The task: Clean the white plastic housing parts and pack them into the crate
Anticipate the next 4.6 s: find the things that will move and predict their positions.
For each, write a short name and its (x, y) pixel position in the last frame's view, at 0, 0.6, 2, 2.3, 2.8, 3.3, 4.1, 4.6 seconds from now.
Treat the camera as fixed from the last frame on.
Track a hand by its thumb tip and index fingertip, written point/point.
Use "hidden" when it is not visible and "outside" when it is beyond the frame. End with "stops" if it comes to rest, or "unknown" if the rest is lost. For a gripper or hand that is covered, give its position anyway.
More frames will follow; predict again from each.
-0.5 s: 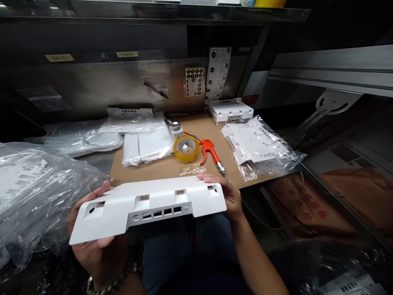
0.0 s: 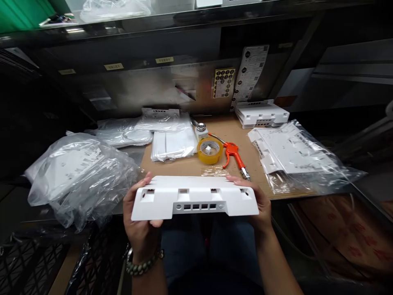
white plastic housing: (194, 197) (166, 198) hidden (152, 200) (155, 200) (160, 196) (163, 191) (161, 191)
small white wipe: (209, 149) (211, 148) (190, 165) (193, 165) (196, 165) (185, 184) (190, 179) (167, 205)
left hand: (164, 219)/(146, 182) (127, 207)/(134, 187) unknown
right hand: (236, 197)/(236, 184) (215, 148)/(212, 147) (191, 170)/(190, 165) (194, 171)/(193, 166) (198, 168)/(198, 163) (188, 186)/(187, 180) (188, 184)/(187, 179) (166, 208)/(163, 203)

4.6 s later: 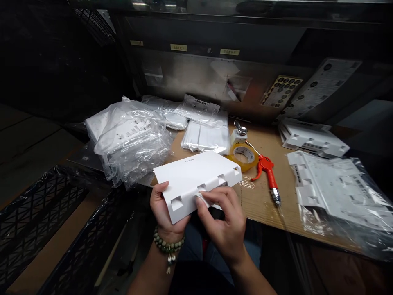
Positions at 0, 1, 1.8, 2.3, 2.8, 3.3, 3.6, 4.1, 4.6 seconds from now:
white plastic housing: (195, 180) (198, 178) (208, 185) (210, 186) (226, 187) (239, 183) (226, 175) (218, 166) (205, 168)
small white wipe: (200, 196) (168, 217) (263, 180) (269, 181) (283, 180) (294, 186) (278, 183) (198, 205) (228, 189)
left hand: (168, 180)/(177, 165) (173, 180)/(187, 168) (147, 180)/(172, 163) (161, 178)/(176, 165) (204, 197)/(207, 187) (170, 167)/(191, 155) (194, 166)/(205, 161) (204, 170)/(202, 151) (180, 173)/(181, 158)
right hand: (202, 200)/(203, 194) (176, 223)/(174, 218) (265, 180)/(256, 176) (272, 184)/(262, 180) (293, 179)/(277, 179) (301, 186)/(281, 196) (285, 185)/(278, 180) (204, 210)/(202, 204) (231, 196)/(230, 192)

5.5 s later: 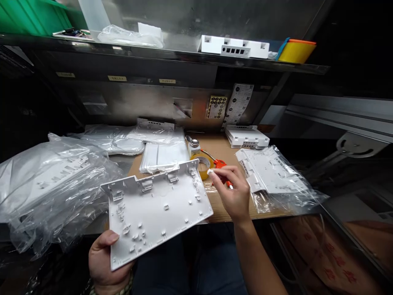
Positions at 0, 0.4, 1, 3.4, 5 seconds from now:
white plastic housing: (158, 211) (166, 216) (170, 217) outside hidden
orange air blow gun: (220, 165) (220, 165) (220, 165) (178, 285) (227, 167)
small white wipe: (210, 173) (205, 168) (150, 178) (198, 167) (198, 167)
left hand: (115, 235)/(126, 198) (123, 241)/(144, 196) (167, 232)/(157, 190) outside unknown
right hand: (214, 176)/(212, 172) (211, 169)/(209, 166) (153, 184)/(149, 179) outside/(184, 294) (220, 188)/(215, 180)

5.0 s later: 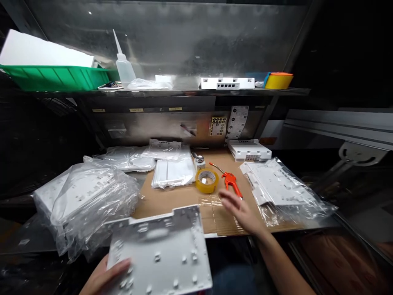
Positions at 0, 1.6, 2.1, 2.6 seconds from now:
white plastic housing: hidden hidden (215, 199) (231, 208)
clear plastic bag: hidden (197, 176) (191, 171) (211, 191)

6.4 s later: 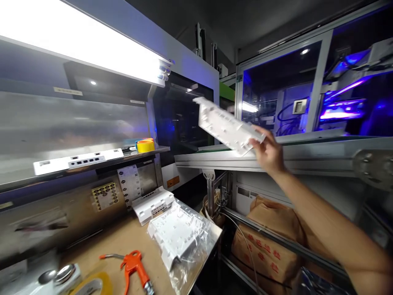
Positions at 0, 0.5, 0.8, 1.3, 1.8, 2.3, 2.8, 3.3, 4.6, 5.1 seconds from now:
white plastic housing: (228, 127) outside outside outside outside outside outside outside outside outside
small white wipe: hidden hidden outside outside outside outside outside outside outside (44, 291)
right hand: (252, 141)/(253, 131) outside outside outside outside outside outside outside outside (59, 276)/(60, 277)

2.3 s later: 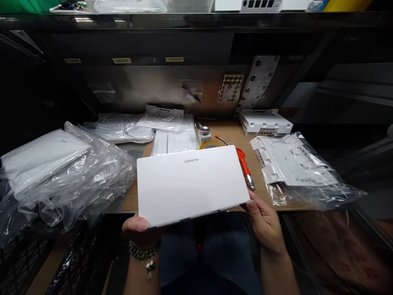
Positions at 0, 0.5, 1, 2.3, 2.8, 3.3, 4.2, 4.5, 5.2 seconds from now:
white plastic housing: (192, 186) (192, 185) (203, 195) (171, 196) (167, 191) (166, 174) (164, 173) (163, 176) (160, 181)
small white wipe: (211, 155) (211, 155) (211, 155) (203, 149) (202, 131) (197, 128) (150, 215) (157, 208) (209, 178)
left hand: (143, 216)/(151, 181) (147, 187)/(155, 178) (160, 201)/(168, 198) (129, 214)/(142, 187) (135, 195)/(149, 183) (138, 178)/(155, 164) (150, 178)/(138, 156) unknown
right hand: (245, 203)/(240, 187) (243, 204)/(239, 187) (243, 200)/(243, 183) (209, 155)/(205, 156) (205, 129)/(204, 130) (201, 129)/(201, 127) (163, 214)/(160, 213) (173, 206)/(170, 206) (216, 181)/(212, 176)

